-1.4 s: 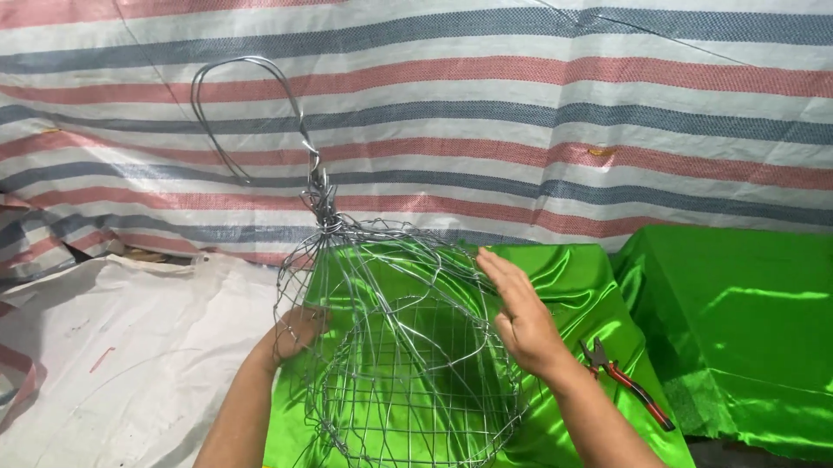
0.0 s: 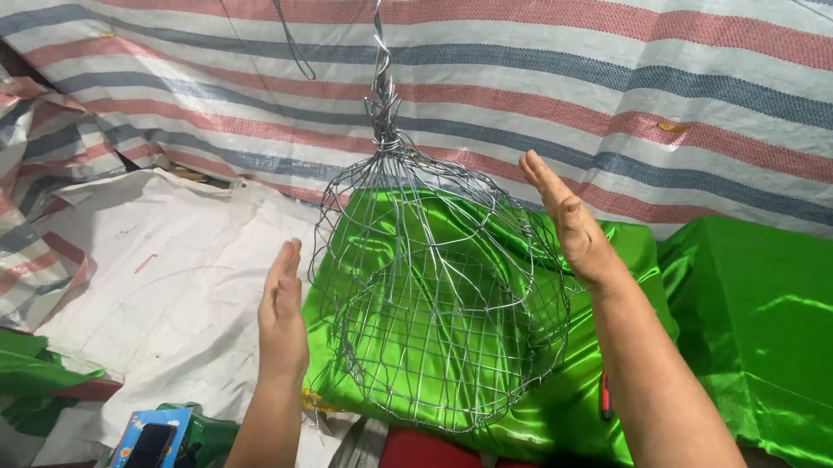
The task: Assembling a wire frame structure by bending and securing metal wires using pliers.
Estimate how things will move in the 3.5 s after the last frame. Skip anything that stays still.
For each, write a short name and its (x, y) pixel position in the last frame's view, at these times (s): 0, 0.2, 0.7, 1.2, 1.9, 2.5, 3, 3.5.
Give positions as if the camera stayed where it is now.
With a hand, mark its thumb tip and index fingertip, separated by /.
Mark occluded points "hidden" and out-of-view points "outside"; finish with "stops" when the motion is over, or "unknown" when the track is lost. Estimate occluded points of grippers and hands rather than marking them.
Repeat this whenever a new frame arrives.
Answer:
wire cage with hook: (436, 279) (428, 280) (436, 270) (445, 266) (446, 276) (424, 242) (437, 251) (458, 263)
left hand: (281, 270)/(288, 244) (276, 219)/(269, 169) (426, 93)/(413, 116) (418, 96)/(418, 127) (420, 103)/(411, 123) outside/(351, 43) outside/(374, 20) (463, 61)/(454, 59)
right hand: (576, 198)/(531, 153) (532, 206)/(496, 175) (544, 203)/(501, 187) (552, 196)/(508, 190) (565, 306)/(564, 251) (594, 376)/(594, 341) (537, 412)/(533, 390) (564, 404)/(582, 341)

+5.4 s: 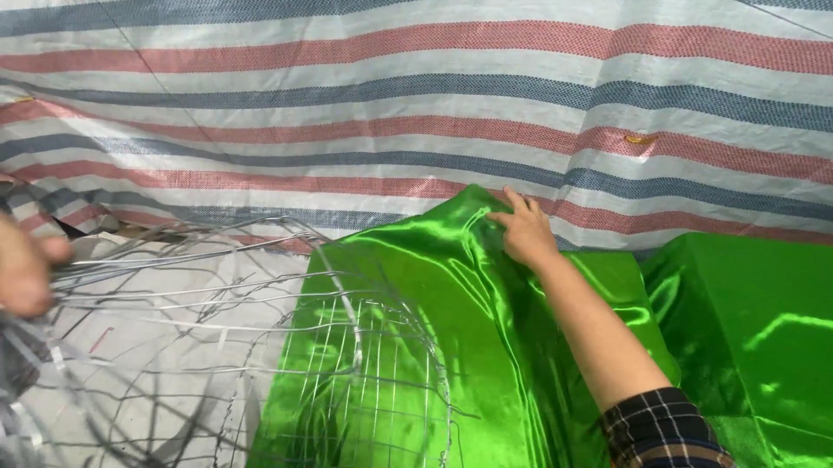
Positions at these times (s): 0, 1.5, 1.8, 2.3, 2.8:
wire cage with hook: (241, 351) (404, 425) (395, 426) (392, 432) (396, 422)
green satin cloth: (462, 351) (496, 447) stops
left hand: (16, 292)/(30, 298) (391, 182)/(392, 190) (394, 179)/(393, 193) (377, 168)/(382, 181) (295, 131)/(305, 147)
right hand: (521, 239)/(485, 214) outside/(544, 464) outside/(473, 449) outside (493, 452)/(484, 401)

